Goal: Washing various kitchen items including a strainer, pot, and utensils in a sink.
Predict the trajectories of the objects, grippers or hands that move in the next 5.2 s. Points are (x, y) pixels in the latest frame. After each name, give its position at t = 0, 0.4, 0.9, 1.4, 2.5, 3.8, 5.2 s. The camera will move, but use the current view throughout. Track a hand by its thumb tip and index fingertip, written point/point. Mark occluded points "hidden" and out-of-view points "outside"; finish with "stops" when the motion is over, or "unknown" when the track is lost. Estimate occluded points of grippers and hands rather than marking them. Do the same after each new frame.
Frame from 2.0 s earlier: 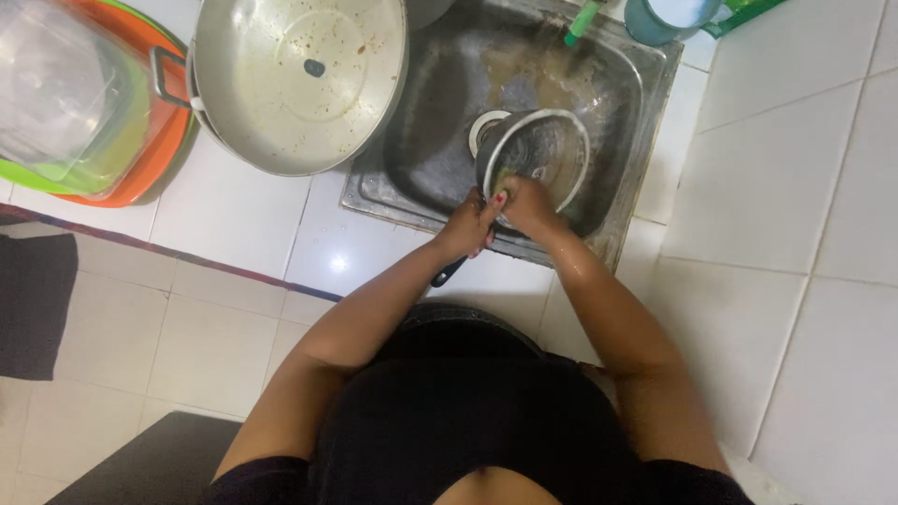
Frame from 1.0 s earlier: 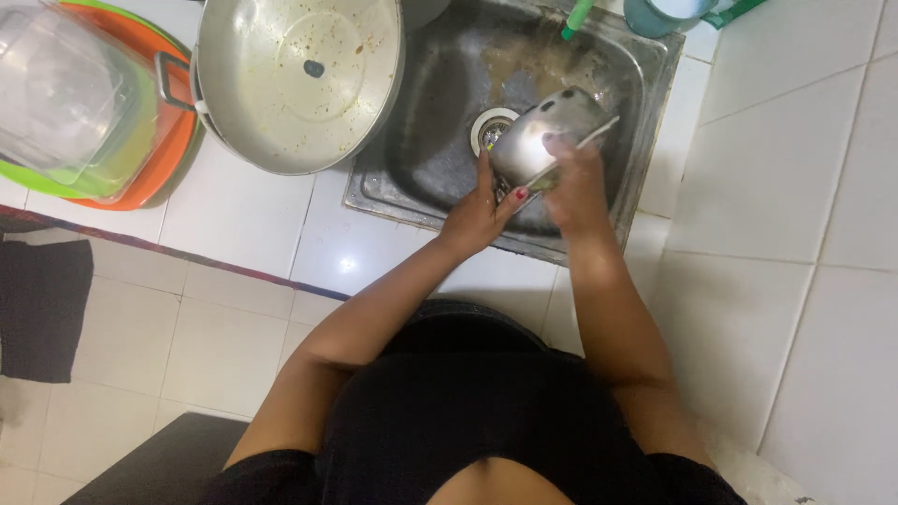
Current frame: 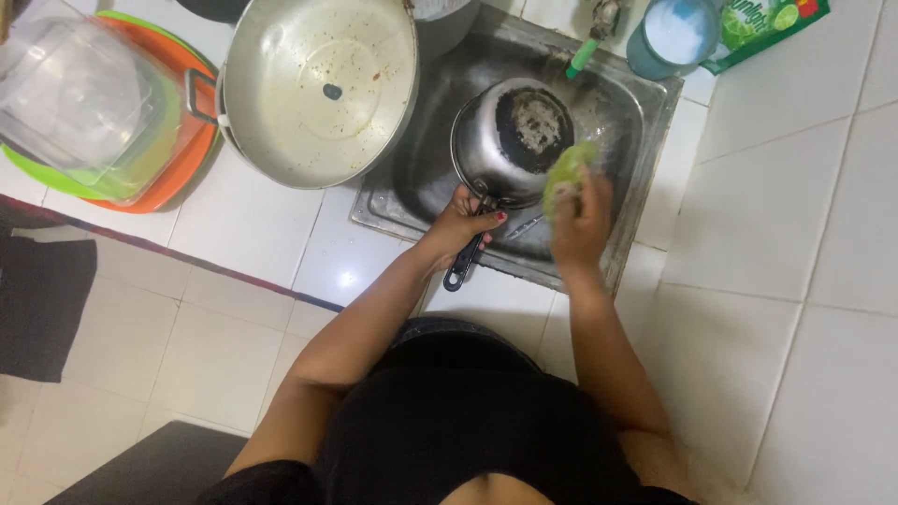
small steel saucepan with black handle: (514, 142) (523, 163) (534, 164) (542, 177) (555, 191) (557, 193) (518, 163)
green scrubbing cloth: (567, 174) (564, 151) (535, 145) (537, 165) (590, 167) (572, 154) (534, 119)
left hand: (505, 215)/(487, 196) (508, 238)/(497, 209) (492, 235)/(486, 208) (496, 239)/(494, 204) (499, 231)/(505, 203) (543, 166)/(540, 176) (480, 142)/(475, 171)
right hand: (564, 189)/(580, 165) (569, 149)/(567, 133) (531, 159)/(532, 159) (519, 179)/(522, 166) (591, 154)/(587, 139) (563, 140)/(570, 131) (535, 134)/(538, 108)

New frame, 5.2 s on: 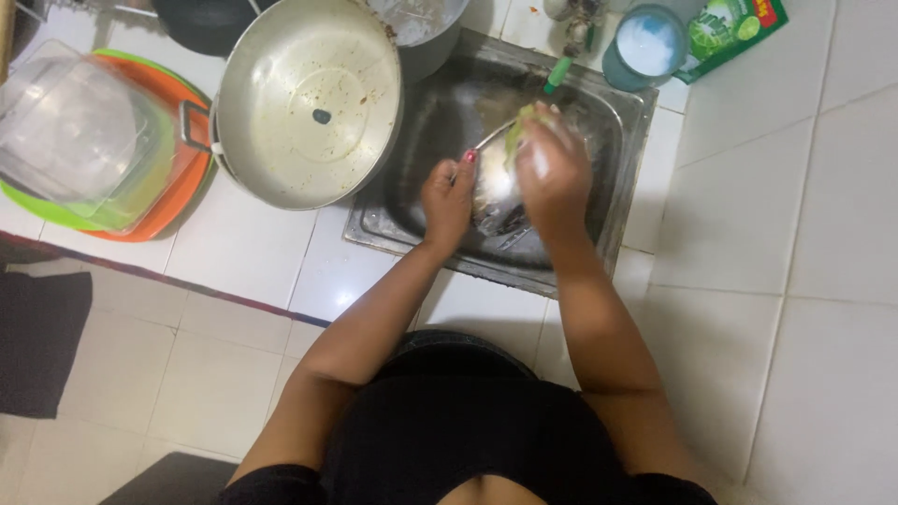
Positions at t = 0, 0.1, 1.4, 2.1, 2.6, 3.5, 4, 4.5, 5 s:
small steel saucepan with black handle: (508, 177) (511, 174) (520, 149) (510, 152) (513, 165) (526, 191) (513, 140) stops
green scrubbing cloth: (521, 135) (535, 132) (500, 154) (541, 175) (566, 168) (595, 168) (559, 233) (577, 254) (557, 232)
left hand: (471, 158)/(467, 187) (467, 158)/(465, 186) (466, 144)/(461, 177) (455, 137)/(461, 170) (457, 147)/(460, 179) (481, 151)/(471, 179) (449, 99)/(481, 105) (452, 98)/(492, 102) (433, 145)/(478, 135)
right hand: (522, 148)/(523, 124) (543, 133)/(543, 110) (485, 185)/(489, 161) (523, 199)/(555, 171) (579, 166)/(585, 159) (587, 180)/(596, 161) (570, 221)/(566, 209) (572, 251)/(575, 230) (558, 247)/(556, 217)

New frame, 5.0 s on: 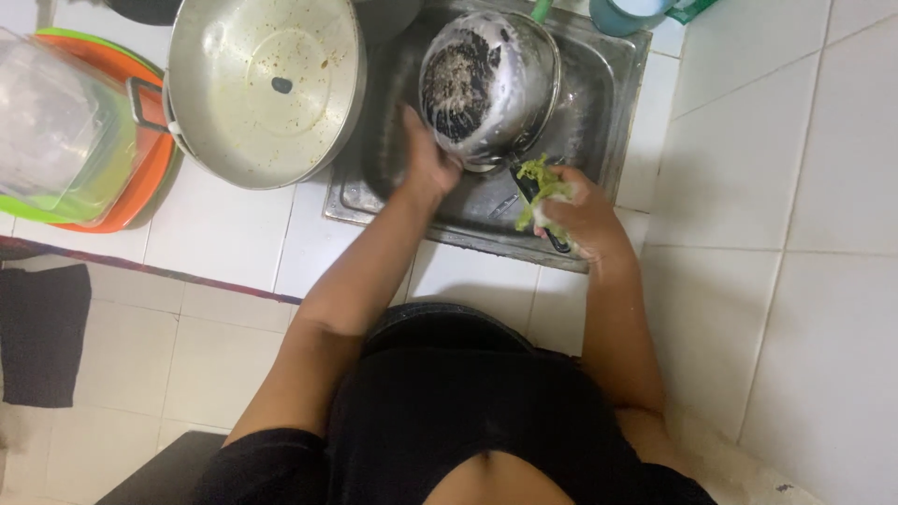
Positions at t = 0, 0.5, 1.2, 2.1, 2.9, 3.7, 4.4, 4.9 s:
small steel saucepan with black handle: (488, 88) (465, 75) (486, 81) (470, 74) (477, 78) (488, 116) (484, 126) (481, 124)
green scrubbing cloth: (540, 192) (503, 196) (476, 188) (458, 221) (543, 196) (529, 185) (461, 187) (439, 210)
left hand: (406, 107)/(454, 93) (455, 130)/(513, 163) (440, 135)/(506, 148) (440, 121)/(500, 133) (466, 140)/(478, 156) (468, 156)/(458, 145) (416, 155)/(467, 163) (398, 155)/(459, 159)
right hand: (540, 208)/(539, 176) (501, 213)/(506, 167) (476, 203)/(473, 178) (459, 227)/(460, 208) (562, 177)/(552, 171) (552, 169)/(539, 165) (465, 182)/(462, 168) (450, 215)/(445, 206)

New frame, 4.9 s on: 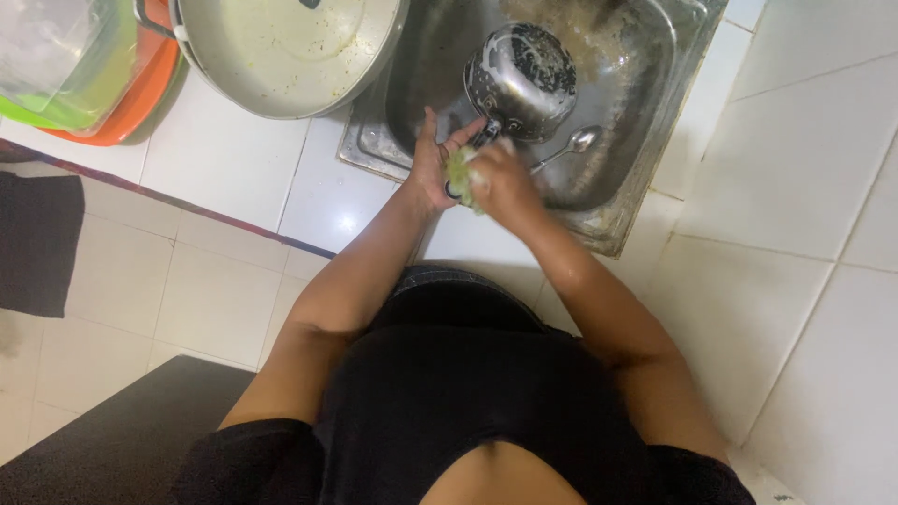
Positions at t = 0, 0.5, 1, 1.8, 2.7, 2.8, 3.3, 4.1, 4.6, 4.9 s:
small steel saucepan with black handle: (521, 83) (523, 79) (524, 79) (557, 72) (554, 93) (550, 98) (554, 116) (525, 107) stops
green scrubbing cloth: (462, 175) (460, 178) (466, 174) (547, 84) (572, 70) (564, 76) (570, 102) (525, 93) (563, 91) (556, 67)
left hand: (422, 107)/(489, 119) (428, 96)/(496, 117) (440, 96)/(494, 124) (522, 153)/(522, 115) (514, 174)/(514, 119) (511, 172)/(515, 124) (504, 171)/(518, 139) (503, 154)/(482, 137) (500, 151)/(467, 136) (499, 148)/(464, 140)
right hand: (474, 182)/(470, 172) (469, 185)/(465, 173) (478, 182)/(473, 167) (569, 103)/(564, 77) (575, 67)/(568, 32) (574, 86)/(571, 51) (546, 125)/(571, 77) (514, 119)/(532, 73) (548, 99)/(575, 74) (520, 74)/(568, 48)

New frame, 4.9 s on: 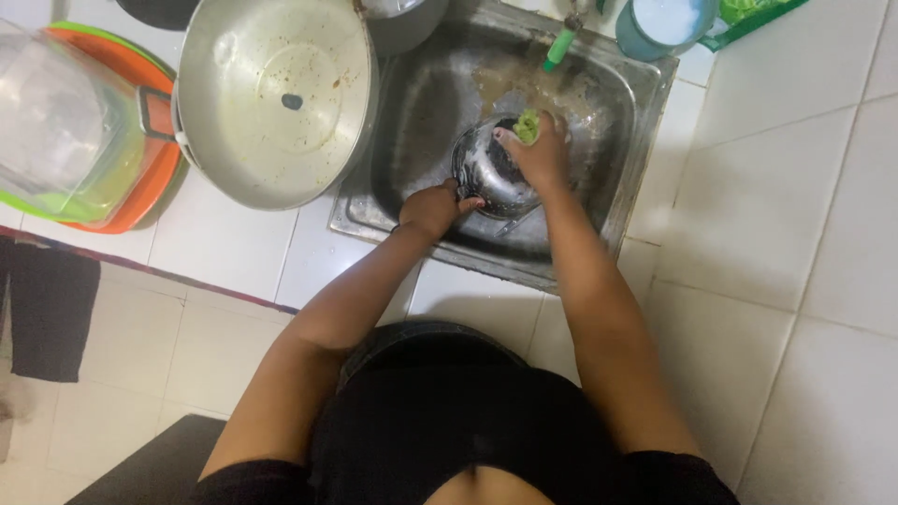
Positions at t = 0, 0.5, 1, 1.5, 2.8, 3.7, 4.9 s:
small steel saucepan with black handle: (500, 168) (506, 163) (503, 169) (507, 167) (522, 169) (521, 171) (498, 148)
green scrubbing cloth: (529, 128) (489, 154) (507, 141) (566, 149) (583, 169) (589, 121) (559, 169)
left hand: (482, 203)/(451, 196) (478, 201)/(452, 193) (481, 204)/(450, 196) (484, 202)/(451, 192) (489, 194)/(479, 200) (491, 203)/(492, 223) (437, 120)/(473, 140)
right hand: (496, 136)/(539, 110) (462, 176)/(468, 151) (495, 162)/(505, 137) (564, 155)/(571, 141) (565, 175)/(583, 164) (572, 129)/(592, 115) (573, 147)/(572, 141)

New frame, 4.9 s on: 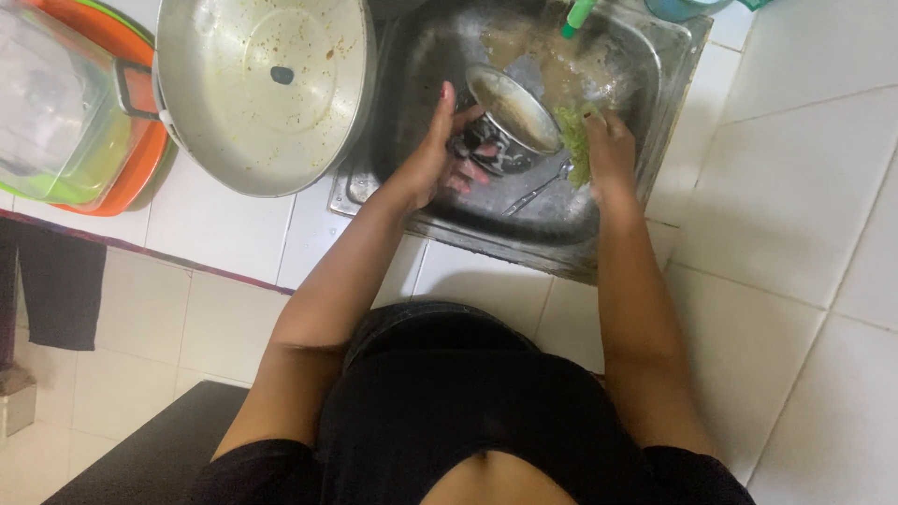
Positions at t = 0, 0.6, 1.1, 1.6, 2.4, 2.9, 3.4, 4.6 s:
green scrubbing cloth: (574, 142) (545, 172) (552, 161) hidden hidden hidden hidden hidden
left hand: (442, 91)/(482, 112) (507, 125)/(470, 96) (487, 111)/(448, 71) (494, 116)/(468, 80) (491, 116)/(477, 82) (486, 111)/(478, 79) (485, 109)/(479, 79) (492, 103)/(477, 77)
right hand: (590, 118)/(589, 110) (562, 150)/(551, 154) (565, 143)/(559, 133) (522, 110)/(520, 89) (494, 161)/(501, 134) (511, 161)/(514, 149) (517, 142)/(518, 135) (501, 113)/(505, 99)

